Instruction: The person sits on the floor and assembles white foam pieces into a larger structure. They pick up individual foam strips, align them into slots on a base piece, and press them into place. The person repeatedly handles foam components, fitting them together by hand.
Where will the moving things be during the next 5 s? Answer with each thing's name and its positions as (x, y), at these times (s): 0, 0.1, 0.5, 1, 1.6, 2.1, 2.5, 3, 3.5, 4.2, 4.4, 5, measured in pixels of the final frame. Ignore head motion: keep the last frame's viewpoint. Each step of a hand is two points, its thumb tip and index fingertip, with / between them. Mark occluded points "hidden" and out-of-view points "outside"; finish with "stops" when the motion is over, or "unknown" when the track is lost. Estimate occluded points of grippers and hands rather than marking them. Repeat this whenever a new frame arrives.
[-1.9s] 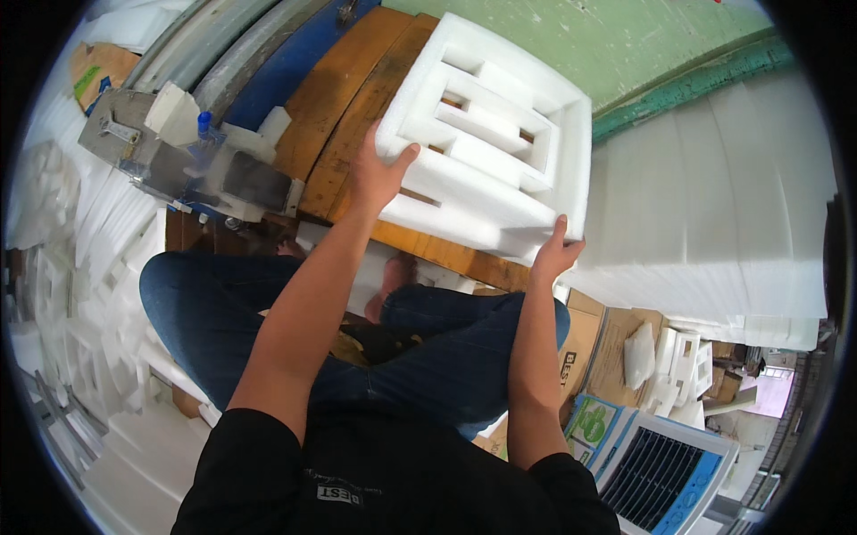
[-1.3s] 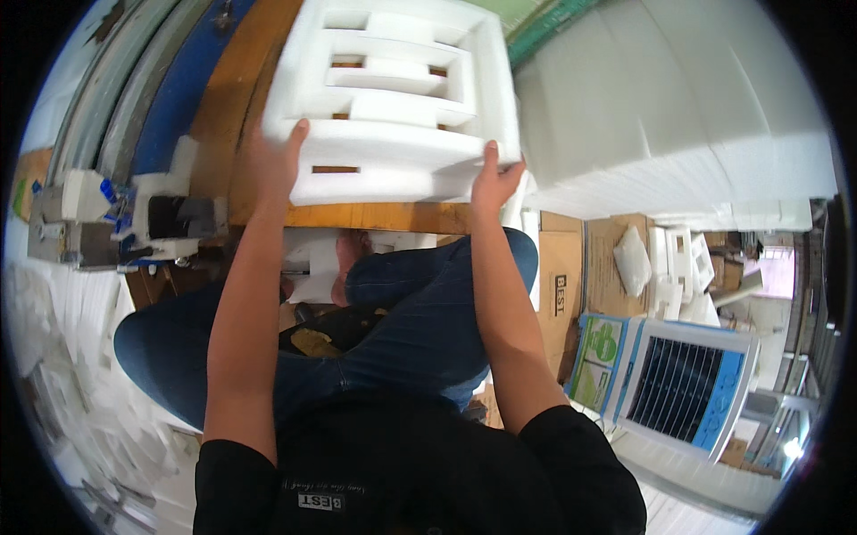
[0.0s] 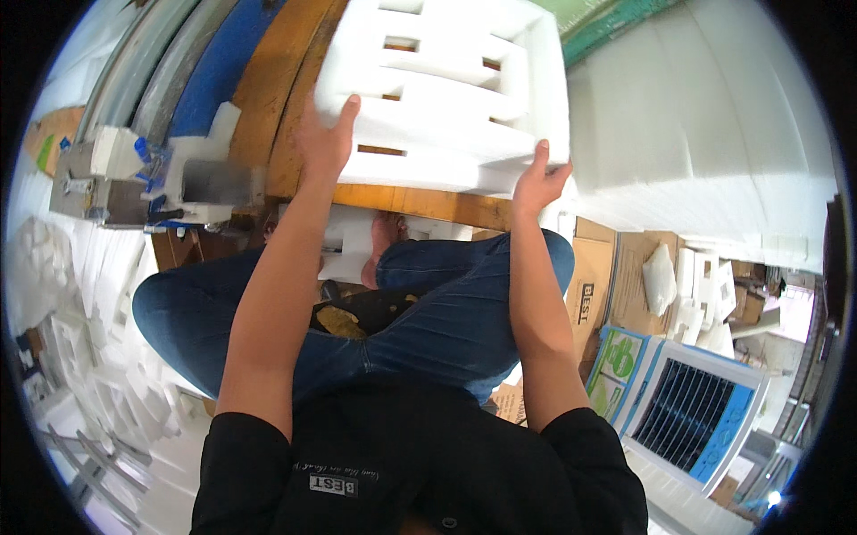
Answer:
white foam tray assembly with raised rim and slots: (445, 67) (446, 69) (439, 74) (445, 85) (451, 82) (430, 78) (436, 91) (448, 88) (438, 81) (441, 75) (438, 74) (445, 83)
left hand: (358, 100)/(316, 87) (362, 100)/(320, 87) (368, 100)/(325, 86) (366, 89)/(324, 79) (367, 92)/(322, 80) (369, 89)/(323, 76) (302, 72)/(329, 76) (350, 97)/(327, 78) (365, 101)/(320, 83) (369, 98)/(329, 84) (363, 99)/(325, 85) (350, 100)/(314, 88)
right hand: (545, 143)/(560, 149) (548, 145)/(560, 152) (553, 129)/(588, 134) (459, 89)/(479, 61) (407, 82)/(427, 45) (402, 77)/(426, 53) (404, 81)/(428, 60) (394, 84)/(421, 67) unknown

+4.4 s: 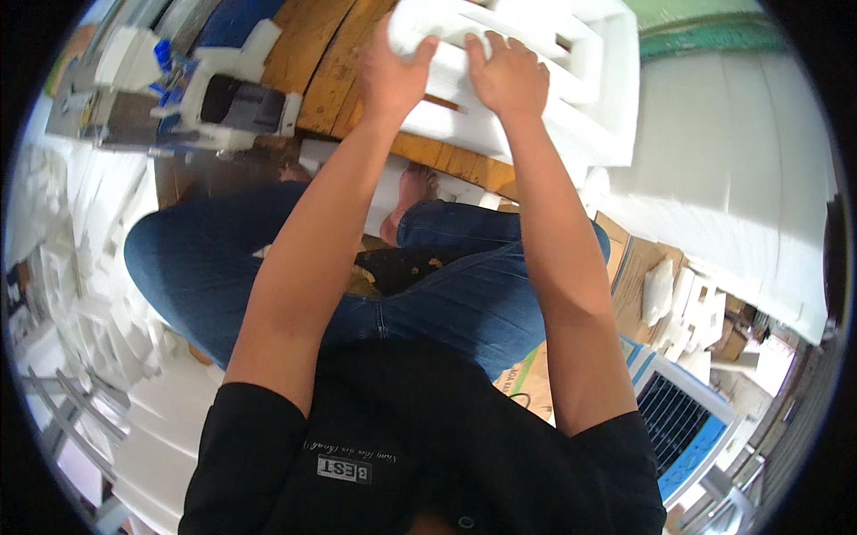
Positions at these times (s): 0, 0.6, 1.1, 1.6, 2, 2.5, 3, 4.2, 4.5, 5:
white foam tray assembly with raised rim and slots: (522, 40) (525, 51) (520, 65) (517, 72) (519, 78) (504, 44) (545, 58) (645, 98) (729, 233) (762, 183)
left hand: (436, 43)/(393, 18) (423, 40)/(382, 19) (408, 38)/(367, 22) (409, 36)/(369, 16) (399, 36)/(370, 20) (388, 35)/(361, 17) (370, 32)/(340, 14) (707, 29)/outside (765, 191)/(756, 134) unknown
right hand: (471, 42)/(493, 35) (463, 41)/(477, 47) (459, 39)/(471, 46) (458, 39)/(467, 49) (456, 38)/(469, 42) (587, 80)/(622, 81) (635, 144)/(605, 120) (640, 171)/(592, 152) (641, 182)/(599, 152) (491, 126)/(475, 114)

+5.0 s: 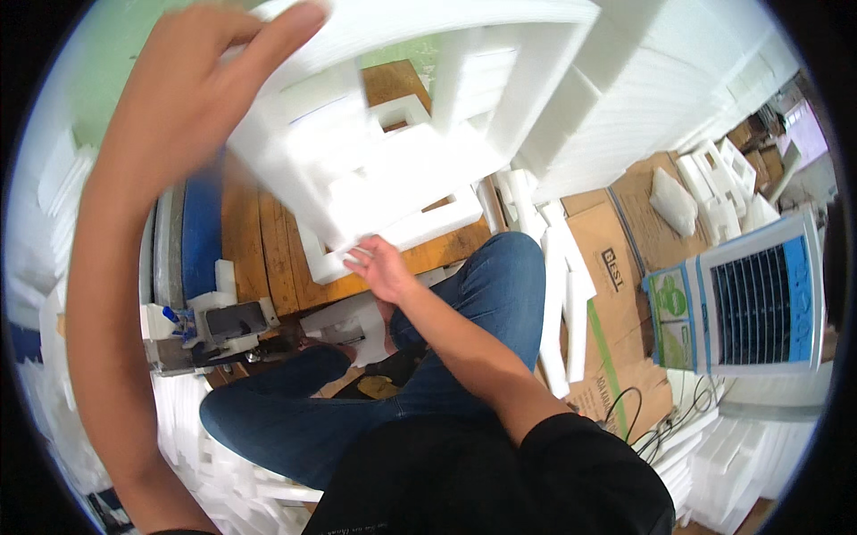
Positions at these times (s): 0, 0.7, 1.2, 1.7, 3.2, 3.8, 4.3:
white foam tray assembly with raised rim and slots: (399, 107) (335, 144) (320, 157) (315, 157) (319, 145) (360, 133) (318, 154)
left hand: (296, 37)/(272, 45) (181, 185)/(182, 155) (181, 180)/(182, 158) (176, 170)/(187, 140) (179, 108)/(219, 120) unknown
right hand: (367, 237)/(357, 236) (303, 254)/(301, 258) (341, 183)/(329, 147) outside outside outside outside

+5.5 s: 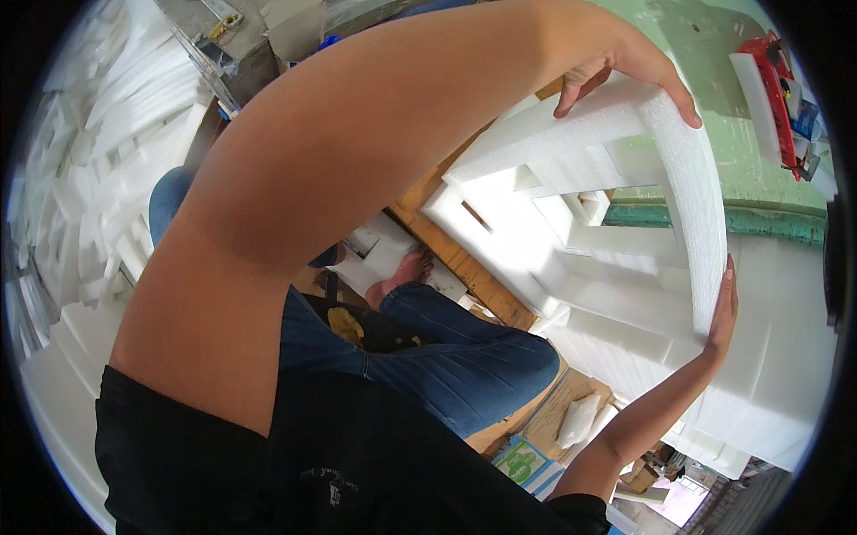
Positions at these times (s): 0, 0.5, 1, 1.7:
white foam tray assembly with raised rim and slots: (596, 207) (601, 204) (604, 211) (618, 225)
left hand: (697, 122)/(634, 85) (700, 126)/(641, 98) (703, 135)/(653, 102) (694, 117)/(644, 115)

